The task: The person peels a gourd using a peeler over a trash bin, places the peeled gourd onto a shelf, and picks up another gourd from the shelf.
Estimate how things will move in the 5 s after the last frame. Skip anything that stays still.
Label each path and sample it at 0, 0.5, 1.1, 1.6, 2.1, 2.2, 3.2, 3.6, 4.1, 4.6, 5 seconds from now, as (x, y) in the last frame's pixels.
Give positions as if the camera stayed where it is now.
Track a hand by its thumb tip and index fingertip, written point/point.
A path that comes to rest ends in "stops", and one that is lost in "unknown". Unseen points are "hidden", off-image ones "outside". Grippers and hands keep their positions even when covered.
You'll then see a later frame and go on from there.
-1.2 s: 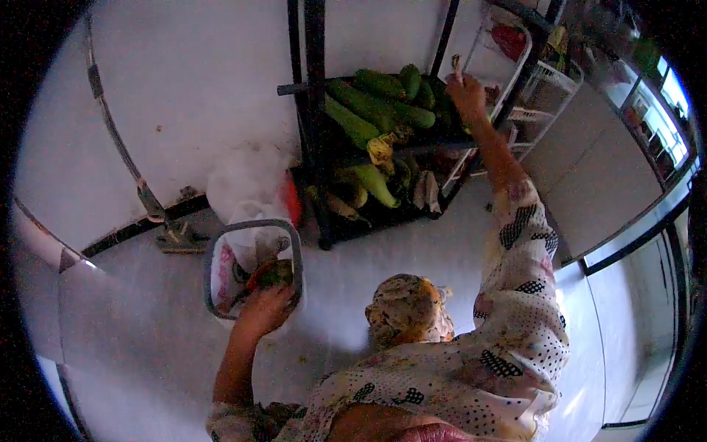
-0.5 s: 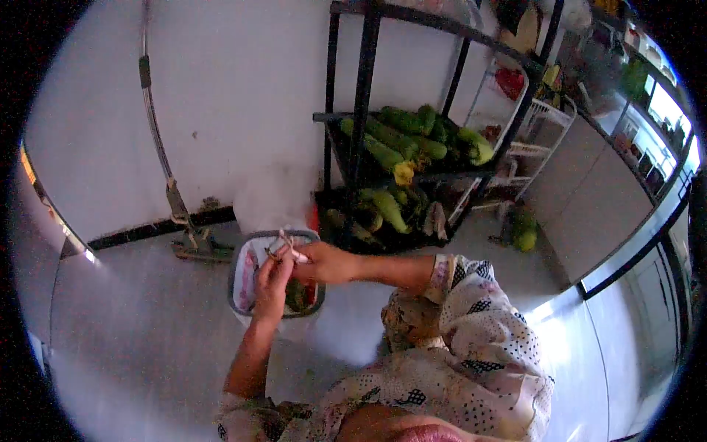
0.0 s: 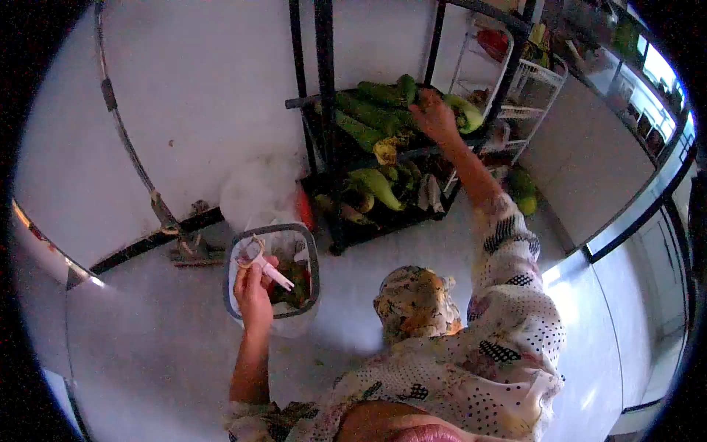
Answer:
pale pink peeler: (265, 263) (280, 297) (278, 305) (283, 309) (284, 307) (286, 308) (271, 304) (274, 303) (278, 312) stops
short plump green cucumber: (407, 88) (407, 88) (407, 88) (412, 77) (427, 55) (423, 50) (335, 114) (358, 143) stops
short green cucumber: (380, 94) (380, 94) (352, 63) (355, 86) (355, 86) (355, 86) (355, 86) (355, 86) (352, 72) (339, 112) (339, 112)
left hand: (252, 262)/(260, 251) (278, 303)/(281, 298) (276, 311)/(280, 307) (278, 314)/(283, 311) (279, 311)/(285, 309) (283, 311)/(288, 309) (269, 307)/(271, 301) (271, 306)/(274, 298) (276, 316)/(279, 313) (270, 322)/(273, 319) (274, 322)/(277, 317)
right hand: (409, 107)/(420, 94) (378, 95)/(394, 69) (341, 77)/(358, 63) (401, 94)/(414, 68) (429, 63)/(437, 55) (428, 54)/(430, 49) (336, 137)/(333, 111) (346, 132)/(347, 105) (357, 81)/(371, 62) (354, 89)/(362, 72) (373, 113)/(377, 106)

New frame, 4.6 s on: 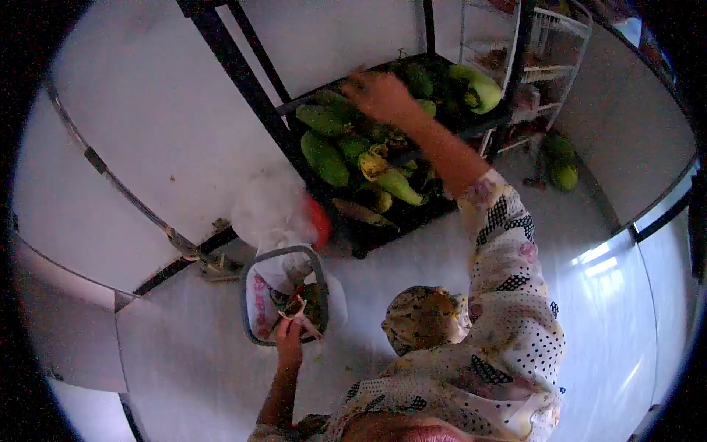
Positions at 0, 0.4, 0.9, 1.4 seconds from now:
pale pink peeler: (299, 316) (306, 315) (308, 314) (316, 322)
left hand: (298, 321)/(301, 317) (303, 320)/(307, 315) (305, 319)/(309, 317) (313, 328)/(316, 327)
right hand: (345, 95)/(353, 75) (378, 110)/(384, 101) (389, 89)/(390, 85) (375, 78)/(382, 68)

